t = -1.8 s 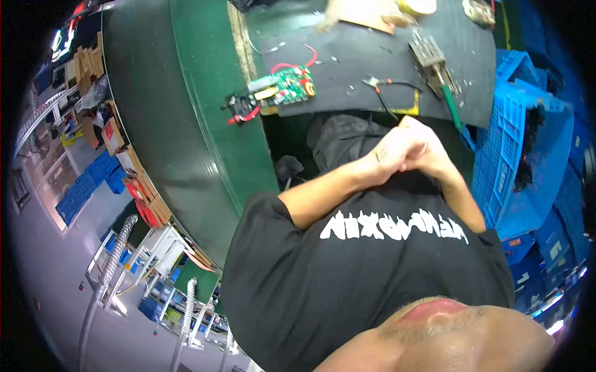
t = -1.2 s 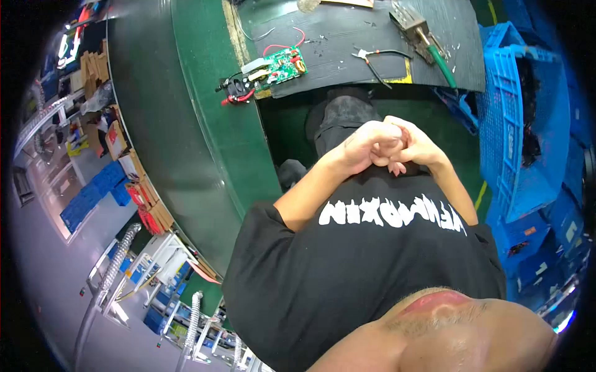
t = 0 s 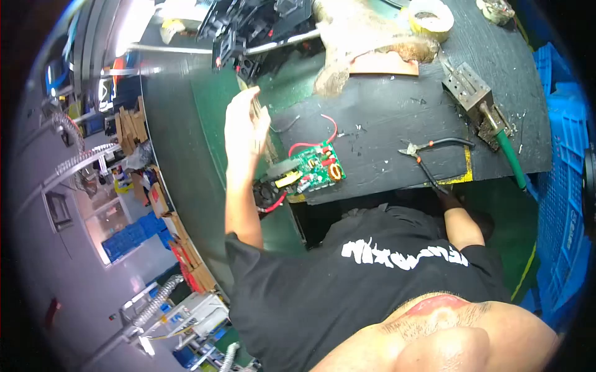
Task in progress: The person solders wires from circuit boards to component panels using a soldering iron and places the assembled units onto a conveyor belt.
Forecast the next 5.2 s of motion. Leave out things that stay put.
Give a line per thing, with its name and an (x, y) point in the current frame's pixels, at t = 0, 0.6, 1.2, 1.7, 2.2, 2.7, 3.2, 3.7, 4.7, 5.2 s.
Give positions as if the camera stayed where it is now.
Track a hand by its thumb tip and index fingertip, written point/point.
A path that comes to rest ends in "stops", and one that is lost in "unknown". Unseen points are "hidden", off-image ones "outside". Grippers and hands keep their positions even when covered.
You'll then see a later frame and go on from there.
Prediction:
black socket panel: hidden hidden (295, 140) (367, 207) (354, 145) (341, 117) stops
green-handled soldering iron: (496, 130) (496, 130) (496, 130) (496, 130) (496, 130) (496, 130) (496, 130) (499, 135) (518, 189) (476, 185)
silver solder wire: (278, 131) (278, 131) (278, 131) (278, 131) (278, 131) (278, 131) (290, 127) (318, 143) (340, 148) (340, 151)
left hand: (260, 108)/(257, 91) (213, 61)/(209, 59) (250, 136)/(258, 126) (366, 197)/(363, 189) (286, 161)/(283, 153) (266, 166)/(262, 155) (287, 134)/(281, 129) (317, 151)/(317, 147) (344, 157)/(341, 152) (344, 156)/(342, 153)
right hand: (426, 168)/(430, 154) (437, 186)/(443, 181) (440, 238)/(444, 231) (376, 224)/(380, 200) (377, 164)/(385, 147) (359, 129)/(370, 111) (513, 185)/(507, 175) (522, 174)/(512, 149) (541, 216)/(528, 206) (505, 202)/(485, 194)

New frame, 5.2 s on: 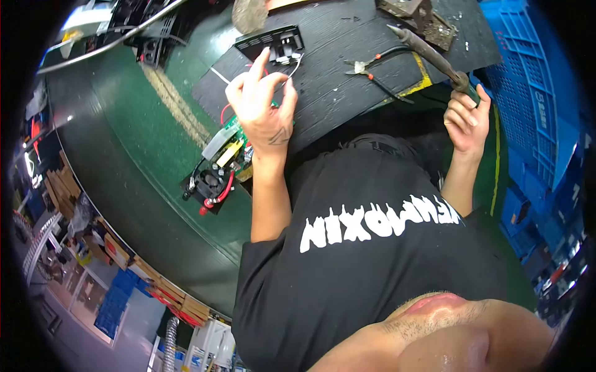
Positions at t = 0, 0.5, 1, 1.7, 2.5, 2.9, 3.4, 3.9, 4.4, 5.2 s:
green-handled soldering iron: (447, 71) (400, 81) (381, 80) (378, 79) (377, 79) (384, 78) (385, 76) (381, 75) (381, 75) (397, 72)
silver solder wire: (281, 84) (283, 84) (280, 85) (279, 86) (273, 91) (270, 89) (277, 85) (278, 84) (278, 85) (188, 133)
left hand: (288, 84)/(285, 79) (288, 82)/(284, 77) (281, 84)/(278, 77) (279, 86)/(276, 78) (273, 88)/(270, 82) (271, 89)/(267, 81) (283, 78)/(268, 79) (285, 76)/(271, 76) (283, 79)/(269, 79) (187, 128)/(179, 126)
right hand: (478, 85)/(458, 81) (456, 97)/(430, 80) (434, 93)/(410, 79) (429, 89)/(405, 76) (429, 90)/(406, 77) (436, 90)/(412, 76) (440, 89)/(414, 74) (435, 87)/(409, 72) (434, 86)/(409, 72) (448, 86)/(422, 71)

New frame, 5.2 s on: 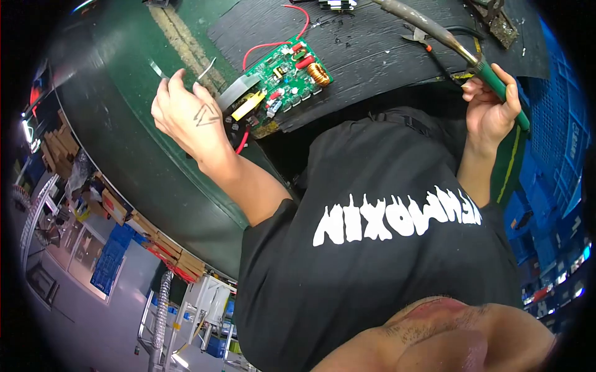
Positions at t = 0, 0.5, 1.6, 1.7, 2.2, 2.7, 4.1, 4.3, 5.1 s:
green circuit board with fan and red wires: (263, 95) (294, 94) (278, 107) (268, 109) (273, 94) stops
green-handled soldering iron: (466, 55) (486, 65) (476, 64) (478, 63) (470, 60) (460, 59) (451, 57) (448, 54) (444, 51)
silver solder wire: (197, 80) (183, 60) stops
left hand: (197, 73)/(186, 70) (280, 46)/(273, 43) (358, 37)/(359, 35) (356, 36)/(357, 31) (342, 35)/(350, 21) (347, 23)/(346, 19) (352, 17)/(349, 12) unknown
right hand: (514, 89)/(489, 63) (526, 114)/(509, 81) (516, 109)/(500, 80) (517, 108)/(501, 77) (515, 104)/(498, 77) (509, 97)/(488, 71) (505, 91)/(483, 64) (504, 87)/(479, 60) (501, 79)/(475, 55)

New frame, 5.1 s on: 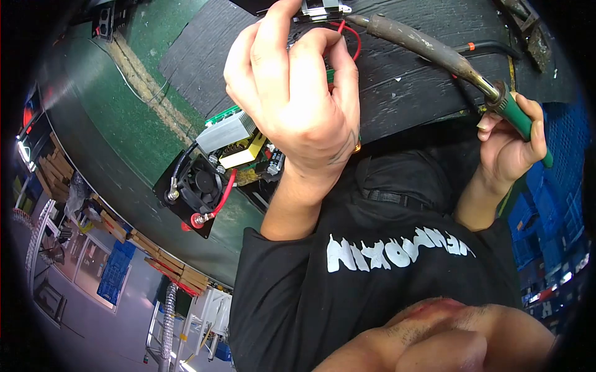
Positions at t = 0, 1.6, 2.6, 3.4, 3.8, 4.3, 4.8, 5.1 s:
green-handled soldering iron: (476, 80) (487, 85) (498, 103) (505, 115) (506, 115) (502, 102) (494, 86) (490, 82)
left hand: (357, 30)/(330, 39) (358, 24)/(334, 33) (371, 42)/(350, 45) (400, 68)/(395, 69) (379, 73)/(383, 48) (358, 63)/(353, 50) (346, 64)/(344, 49) (345, 63)/(342, 48)
right hand: (543, 130)/(518, 94) (546, 141)/(527, 106) (547, 159)/(532, 128) (546, 172)/(535, 142) (546, 171)/(535, 139) (551, 163)/(536, 127) (554, 147)/(533, 107) (553, 143)/(530, 103)

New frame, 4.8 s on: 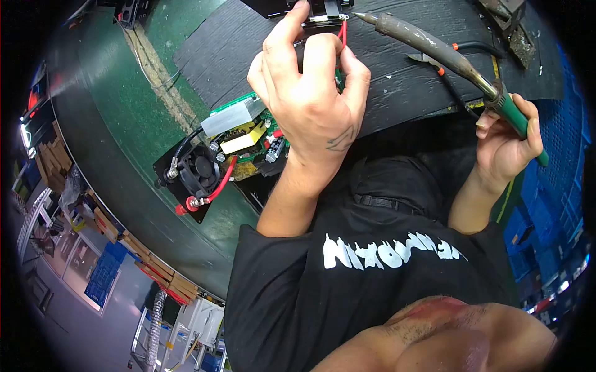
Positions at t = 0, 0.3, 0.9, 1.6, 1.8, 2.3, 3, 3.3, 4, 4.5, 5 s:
green-handled soldering iron: (475, 78) (471, 74) (468, 73) (470, 79) (470, 79) (471, 79) (474, 77) (471, 75) (484, 71) (484, 65) (496, 75)
left hand: (340, 55)/(338, 40) (339, 55)/(336, 40) (355, 41)/(343, 36) (339, 57)/(335, 38) (341, 57)/(336, 41) (342, 59)/(338, 40) (355, 35)/(343, 26) (339, 57)/(336, 36) (338, 58)/(335, 35) (336, 56)/(335, 36) (323, 87)/(320, 43)
right hand: (537, 127)/(513, 92) (536, 122)/(509, 88) (533, 118)/(505, 86) (540, 139)/(519, 101) (535, 142)/(517, 101) (535, 138)/(517, 101) (540, 136)/(520, 97) (536, 131)/(516, 95) (546, 130)/(528, 97) (546, 125)/(528, 91) (547, 138)/(533, 110)

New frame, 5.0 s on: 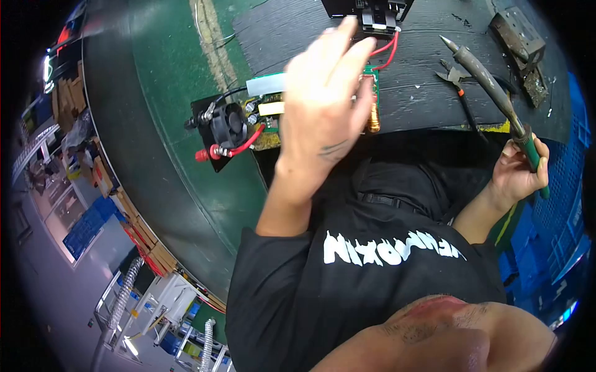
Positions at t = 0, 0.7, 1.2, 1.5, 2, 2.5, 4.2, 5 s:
green circuit board with fan and red wires: (277, 107) (305, 103) (179, 178) (172, 204) hidden hidden (190, 270) (190, 270)
black socket panel: (369, 11) (386, 1) (209, 100) (145, 157) hidden hidden (165, 256) (165, 256)
green-handled soldering iron: (506, 105) (521, 168) (516, 144) (505, 122) (512, 132) hidden (549, 143) (534, 155)
left hand: (363, 77)/(373, 41) (280, 93)/(265, 81) (163, 171)/(156, 165) (164, 207)/(159, 210) (50, 186)/(35, 187) unknown
right hand: (544, 166)/(534, 138) (537, 220)/(537, 200) (541, 195)/(536, 171) (540, 176)/(531, 150) (551, 185)/(540, 161) (565, 223)/(557, 209) (573, 205)/(564, 181) (558, 208)/(550, 184)

